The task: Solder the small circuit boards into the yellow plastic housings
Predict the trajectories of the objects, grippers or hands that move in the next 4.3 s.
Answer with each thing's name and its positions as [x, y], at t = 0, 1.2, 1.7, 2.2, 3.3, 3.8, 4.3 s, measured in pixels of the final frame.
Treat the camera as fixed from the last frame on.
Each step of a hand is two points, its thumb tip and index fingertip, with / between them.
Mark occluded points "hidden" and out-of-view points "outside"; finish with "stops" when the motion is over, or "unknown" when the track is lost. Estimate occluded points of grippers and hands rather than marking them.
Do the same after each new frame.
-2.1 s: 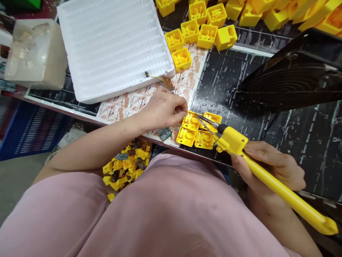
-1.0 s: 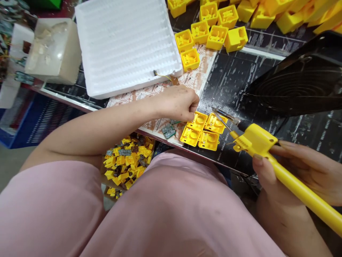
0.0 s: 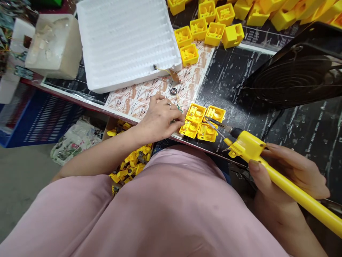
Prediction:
yellow soldering gun: [267, 169] [259, 167] [268, 154] hidden [262, 111] [331, 173] [283, 172]
small circuit board with wires: [174, 76] [174, 76] [174, 77] [199, 109] [182, 119] hidden hidden
left hand: [182, 120]/[181, 124] [183, 118]/[180, 122] [174, 76]/[173, 72] [197, 106]/[195, 104] [212, 104]/[209, 108] [203, 115]/[199, 117] [204, 115]/[200, 117]
right hand: [239, 159]/[271, 146] [238, 160]/[253, 156] [238, 143]/[271, 127] unknown

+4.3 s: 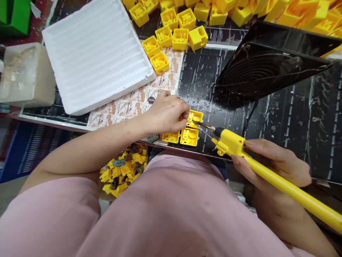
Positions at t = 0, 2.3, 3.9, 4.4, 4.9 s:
yellow soldering gun: [255, 166] [265, 156] hidden hidden hidden
left hand: [184, 119]/[182, 121] [180, 111]/[181, 114] [189, 112]/[181, 114] [166, 139]/[173, 101] [164, 127]/[175, 106]
right hand: [227, 153]/[242, 142] [236, 142]/[253, 132] unknown

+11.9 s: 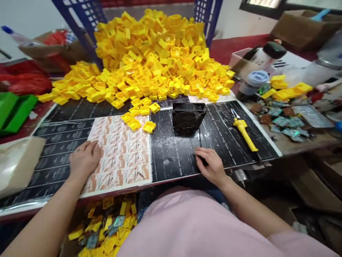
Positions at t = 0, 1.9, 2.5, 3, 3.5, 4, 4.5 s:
bunch of yellow plastic housings: [75, 84] [75, 84] [80, 82] [93, 97] [117, 97] [93, 96] [93, 96]
left hand: [97, 147]/[95, 143] [59, 112]/[64, 107] [55, 80]/[61, 83] [71, 89]/[73, 92] [117, 107]/[119, 101] [41, 91]/[44, 90] [65, 92]/[64, 92]
right hand: [198, 157]/[193, 154] [61, 68]/[72, 69] unknown

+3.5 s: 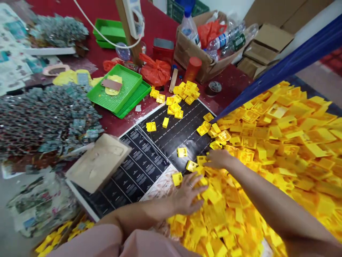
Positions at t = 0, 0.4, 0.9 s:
bunch of yellow plastic housings: [211, 196] [196, 179] [196, 179]
left hand: [202, 203]/[206, 188] [162, 96]/[164, 91] [175, 113]/[173, 105]
right hand: [201, 160]/[206, 156] [184, 82]/[190, 81] [180, 109]/[184, 101]

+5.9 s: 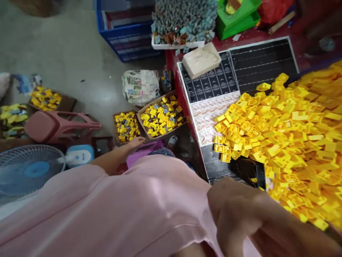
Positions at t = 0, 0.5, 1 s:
left hand: [149, 139]/[148, 139] [140, 182]/[139, 182] [142, 178]/[140, 178]

